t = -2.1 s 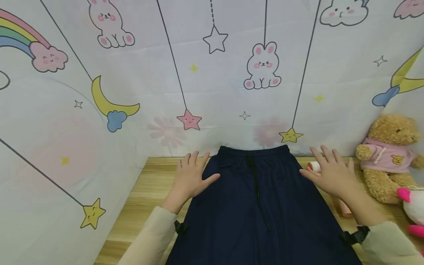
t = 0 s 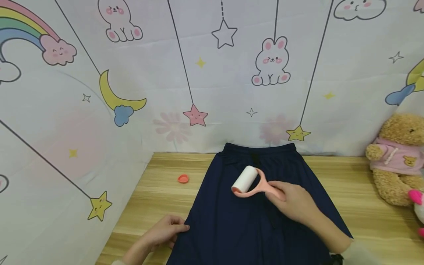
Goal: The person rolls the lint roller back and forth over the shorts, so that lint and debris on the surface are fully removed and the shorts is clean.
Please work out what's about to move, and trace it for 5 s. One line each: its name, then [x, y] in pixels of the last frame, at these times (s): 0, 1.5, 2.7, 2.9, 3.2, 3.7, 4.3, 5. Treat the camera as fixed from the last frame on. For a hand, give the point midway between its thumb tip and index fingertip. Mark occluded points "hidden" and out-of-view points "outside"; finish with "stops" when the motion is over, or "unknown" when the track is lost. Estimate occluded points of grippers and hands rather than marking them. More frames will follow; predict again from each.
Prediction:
pink lint roller with white roll: [262, 185] [215, 223] [266, 232] [272, 233] [279, 234] [282, 236] [272, 233] [242, 228]
right hand: [262, 186] [214, 221] [266, 229] [272, 230] [278, 232] [282, 231] [273, 230] [242, 225]

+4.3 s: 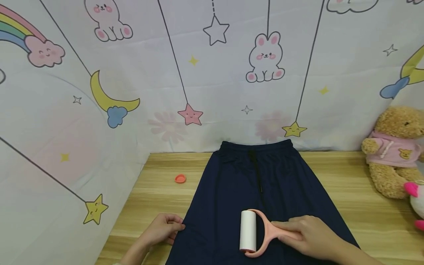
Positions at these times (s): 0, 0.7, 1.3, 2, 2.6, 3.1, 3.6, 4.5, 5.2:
pink lint roller with white roll: [270, 231] [239, 227] [231, 226] [224, 224] [207, 222] [205, 222] [209, 206] [212, 186] [232, 189]
right hand: [270, 228] [239, 224] [232, 224] [225, 221] [207, 219] [205, 219] [210, 205] [211, 185] [232, 188]

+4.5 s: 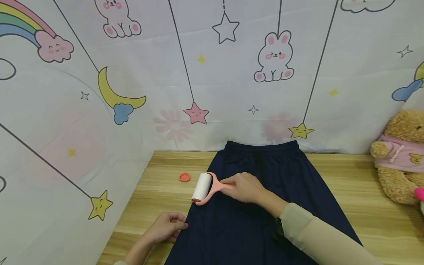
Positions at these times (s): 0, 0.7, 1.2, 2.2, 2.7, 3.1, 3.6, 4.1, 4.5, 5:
pink lint roller with white roll: [217, 185] [237, 190] [259, 194] [274, 197] [258, 194] [248, 192] [240, 191] [238, 188] [233, 188] [224, 187]
right hand: [216, 185] [237, 188] [259, 193] [274, 195] [259, 192] [249, 191] [240, 189] [239, 187] [233, 187] [224, 186]

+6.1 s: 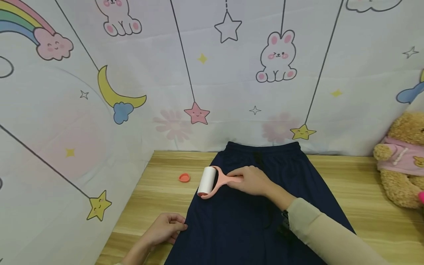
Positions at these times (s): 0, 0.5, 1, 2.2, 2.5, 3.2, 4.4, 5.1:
pink lint roller with white roll: [222, 179] [228, 167] [230, 166] [262, 170] [270, 171] [271, 172] [241, 167] [225, 167]
right hand: [222, 179] [228, 168] [230, 165] [262, 169] [270, 171] [271, 172] [241, 167] [226, 166]

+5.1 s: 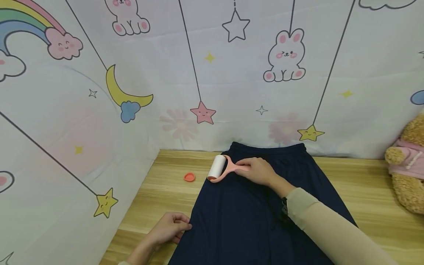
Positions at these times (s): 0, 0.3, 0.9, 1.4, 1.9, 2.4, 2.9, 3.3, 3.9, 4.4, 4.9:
pink lint roller with white roll: [231, 167] [232, 167] [270, 159] [286, 164] [288, 165] [296, 167] [307, 168] [317, 169] [332, 170] [344, 171] [338, 171]
right hand: [231, 167] [233, 166] [271, 160] [288, 165] [288, 165] [297, 166] [307, 167] [317, 168] [331, 169] [343, 169] [339, 169]

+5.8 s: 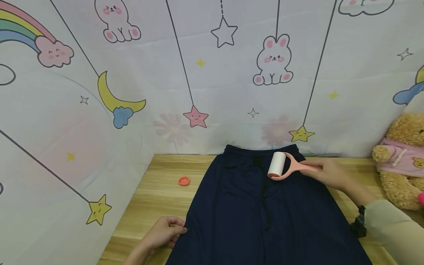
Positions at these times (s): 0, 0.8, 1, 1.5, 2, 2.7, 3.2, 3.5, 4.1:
pink lint roller with white roll: [294, 166] [279, 164] [282, 163] [279, 182] [280, 190] [292, 192] [307, 192] [318, 192] [332, 192]
right hand: [295, 165] [279, 165] [282, 165] [281, 180] [282, 189] [294, 190] [309, 191] [319, 191] [333, 190]

